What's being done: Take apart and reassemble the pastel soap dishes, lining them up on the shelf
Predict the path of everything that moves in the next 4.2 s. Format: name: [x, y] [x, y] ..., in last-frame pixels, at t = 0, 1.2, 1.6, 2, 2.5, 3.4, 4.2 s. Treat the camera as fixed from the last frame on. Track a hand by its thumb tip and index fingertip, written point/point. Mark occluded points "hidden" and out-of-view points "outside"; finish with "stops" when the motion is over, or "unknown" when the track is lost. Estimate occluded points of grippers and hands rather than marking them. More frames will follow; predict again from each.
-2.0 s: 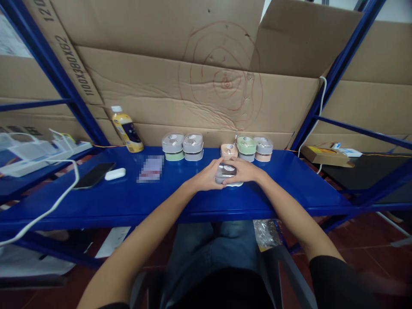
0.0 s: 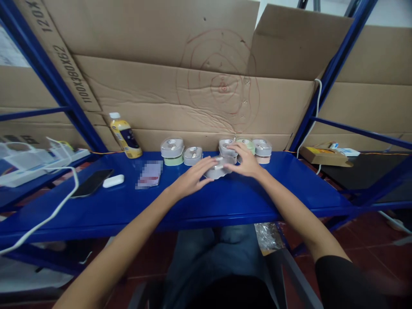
grey soap dish with clear lid: [217, 168] [217, 170] [207, 161] [222, 177] [217, 176] [212, 173] [211, 155]
left hand: [214, 179]/[220, 162] [212, 174]/[215, 171] [203, 169]/[205, 165] [219, 185]/[220, 169] [220, 189]/[211, 162] [209, 184]/[208, 167] [214, 165]/[205, 149]
right hand: [224, 165]/[224, 149] [236, 152]/[234, 147] [238, 151]/[235, 144] [227, 162]/[227, 152] [215, 188]/[213, 165] [220, 181]/[217, 162] [230, 155]/[229, 159]

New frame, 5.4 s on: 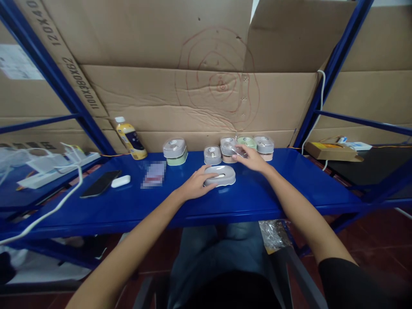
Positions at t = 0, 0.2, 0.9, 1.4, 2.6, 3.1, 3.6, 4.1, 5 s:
grey soap dish with clear lid: [221, 175] [218, 170] [220, 174] [219, 175] [195, 158] [193, 155] stops
grey soap dish with clear lid: [174, 148] [174, 148] [174, 148] [174, 148] [174, 148] [177, 146] [212, 161] [221, 175] [219, 176]
left hand: [217, 185]/[220, 175] [213, 174]/[216, 169] [218, 182]/[214, 164] [221, 189]/[212, 158] [197, 168]/[196, 159] [188, 149]/[168, 138] [212, 173]/[209, 152] [219, 192]/[215, 159] [218, 183]/[213, 162]
right hand: [232, 157]/[233, 148] [233, 156]/[234, 147] [227, 177]/[220, 158] [222, 186]/[213, 167] [219, 174]/[218, 164] [218, 175]/[217, 167] [219, 173]/[220, 149] [221, 179]/[219, 156] [231, 161]/[231, 145]

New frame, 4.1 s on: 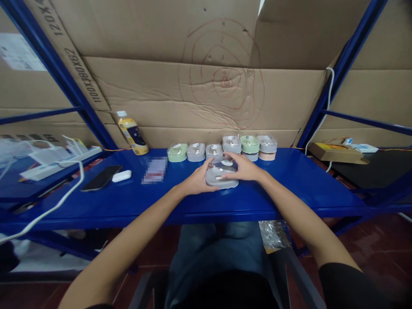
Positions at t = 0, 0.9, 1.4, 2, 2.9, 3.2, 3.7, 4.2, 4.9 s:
grey soap dish with clear lid: [222, 173] [221, 174] [219, 172] [218, 175] [213, 143] stops
green soap dish with clear lid: [177, 152] [177, 152] [177, 152] [177, 152] [177, 152] [177, 152] [179, 151] [175, 147] [217, 179]
left hand: [220, 190]/[216, 157] [219, 181]/[214, 160] [223, 187]/[217, 158] [220, 191]/[219, 162] [219, 147]/[203, 137] [215, 139]/[203, 136] [184, 154]/[176, 144] [184, 151]/[174, 141] [215, 192]/[223, 166]
right hand: [222, 178]/[220, 153] [232, 159]/[233, 143] [221, 187]/[212, 163] [221, 188]/[214, 163] [253, 136]/[246, 140] [249, 138]/[244, 143] [245, 141]/[240, 145] [244, 141]/[239, 147] [219, 194]/[211, 166]

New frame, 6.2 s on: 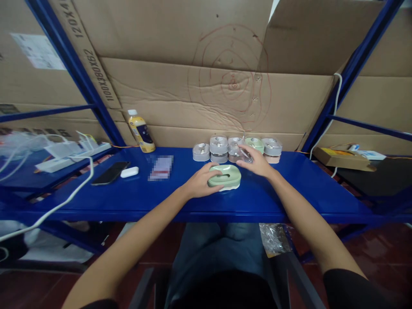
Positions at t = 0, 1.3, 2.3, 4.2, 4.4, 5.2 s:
grey soap dish with clear lid: [236, 143] [236, 143] [236, 143] [236, 143] [230, 145] [218, 144]
grey soap dish with clear lid: [219, 158] [219, 158] [219, 158] [219, 158] [212, 158] [199, 157]
grey soap dish with clear lid: [201, 152] [201, 152] [201, 152] [201, 152] [197, 157] [183, 156]
grey soap dish with clear lid: [219, 144] [219, 144] [219, 144] [219, 144] [212, 144] [199, 143]
green soap dish with clear lid: [225, 177] [224, 176] [225, 176] [200, 143] [194, 143] [184, 142]
pink soap dish with clear lid: [234, 159] [234, 159] [234, 159] [234, 159] [230, 158] [218, 158]
green soap dish with clear lid: [255, 144] [255, 144] [255, 144] [255, 144] [248, 145] [236, 145]
grey soap dish with clear lid: [252, 159] [252, 159] [252, 159] [252, 159] [248, 159] [235, 159]
grey soap dish with clear lid: [272, 146] [272, 146] [272, 146] hidden [265, 147] [256, 144]
pink soap dish with clear lid: [272, 159] [272, 159] [272, 159] hidden [265, 159] [254, 153]
left hand: [223, 187]/[224, 176] [227, 193]/[223, 162] [227, 193]/[222, 161] [200, 142]/[190, 140] [191, 140]/[186, 140] [185, 140]/[184, 135]
right hand: [236, 162]/[236, 146] [223, 192]/[217, 166] [227, 190]/[218, 164] unknown

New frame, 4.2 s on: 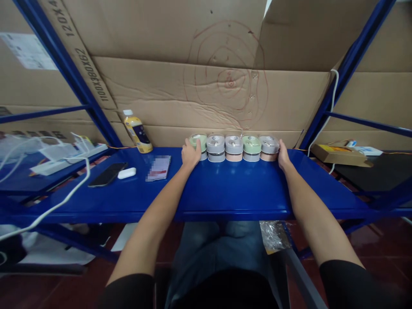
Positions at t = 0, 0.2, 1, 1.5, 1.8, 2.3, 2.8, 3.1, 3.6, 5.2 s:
grey soap dish with clear lid: [234, 144] [228, 144] [215, 143] stops
grey soap dish with clear lid: [216, 157] [210, 157] [197, 157] stops
grey soap dish with clear lid: [203, 156] [194, 156] [179, 156] stops
grey soap dish with clear lid: [216, 143] [209, 144] [197, 143] stops
green soap dish with clear lid: [198, 142] [192, 143] [182, 142] [178, 143] stops
pink soap dish with clear lid: [234, 158] [228, 157] [215, 157] stops
green soap dish with clear lid: [252, 144] [246, 144] [234, 144] stops
grey soap dish with clear lid: [251, 158] [246, 158] [233, 157] stops
grey soap dish with clear lid: hidden [263, 145] [254, 143] [248, 132] [222, 161] [226, 171] [222, 171] [221, 169] [214, 159] [225, 171]
pink soap dish with clear lid: hidden [262, 157] [250, 152] stops
left hand: [198, 141]/[187, 139] [188, 140]/[183, 140] [183, 140]/[182, 135] [220, 159]/[219, 153] [218, 166]/[220, 155] [223, 185]/[221, 163] [220, 182]/[223, 164] [221, 175]/[222, 171] [205, 152]/[205, 159] [229, 184]/[224, 157]

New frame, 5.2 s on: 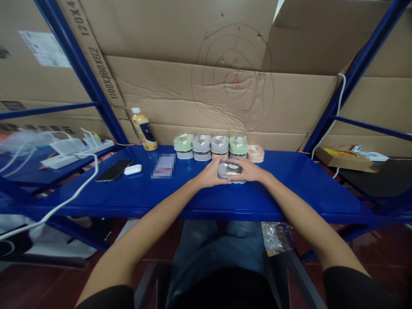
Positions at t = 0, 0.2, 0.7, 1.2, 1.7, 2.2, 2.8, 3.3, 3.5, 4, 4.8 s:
grey soap dish with clear lid: [230, 171] [236, 172] [295, 167] [270, 154] stops
pink soap dish with clear lid: [256, 154] [256, 154] [256, 154] [256, 154] [255, 156] [240, 173] [228, 159] [234, 173] [234, 174] [235, 172] [237, 174]
left hand: [232, 184]/[228, 157] [231, 183]/[227, 159] [229, 177]/[226, 162] [229, 178]/[226, 163] [229, 178]/[226, 163] [230, 189]/[228, 159] [221, 159]/[223, 164] [232, 183]/[232, 163] [231, 186]/[231, 155] [233, 188]/[228, 153] [228, 182]/[226, 158]
right hand: [229, 181]/[224, 161] [235, 184]/[232, 163] [291, 159]/[303, 158] [271, 148]/[279, 146] [250, 168]/[251, 154] [235, 179]/[238, 159] [244, 158]/[249, 147] [242, 164]/[243, 149] [239, 174]/[235, 155] [230, 184]/[223, 164] [241, 192]/[234, 164]

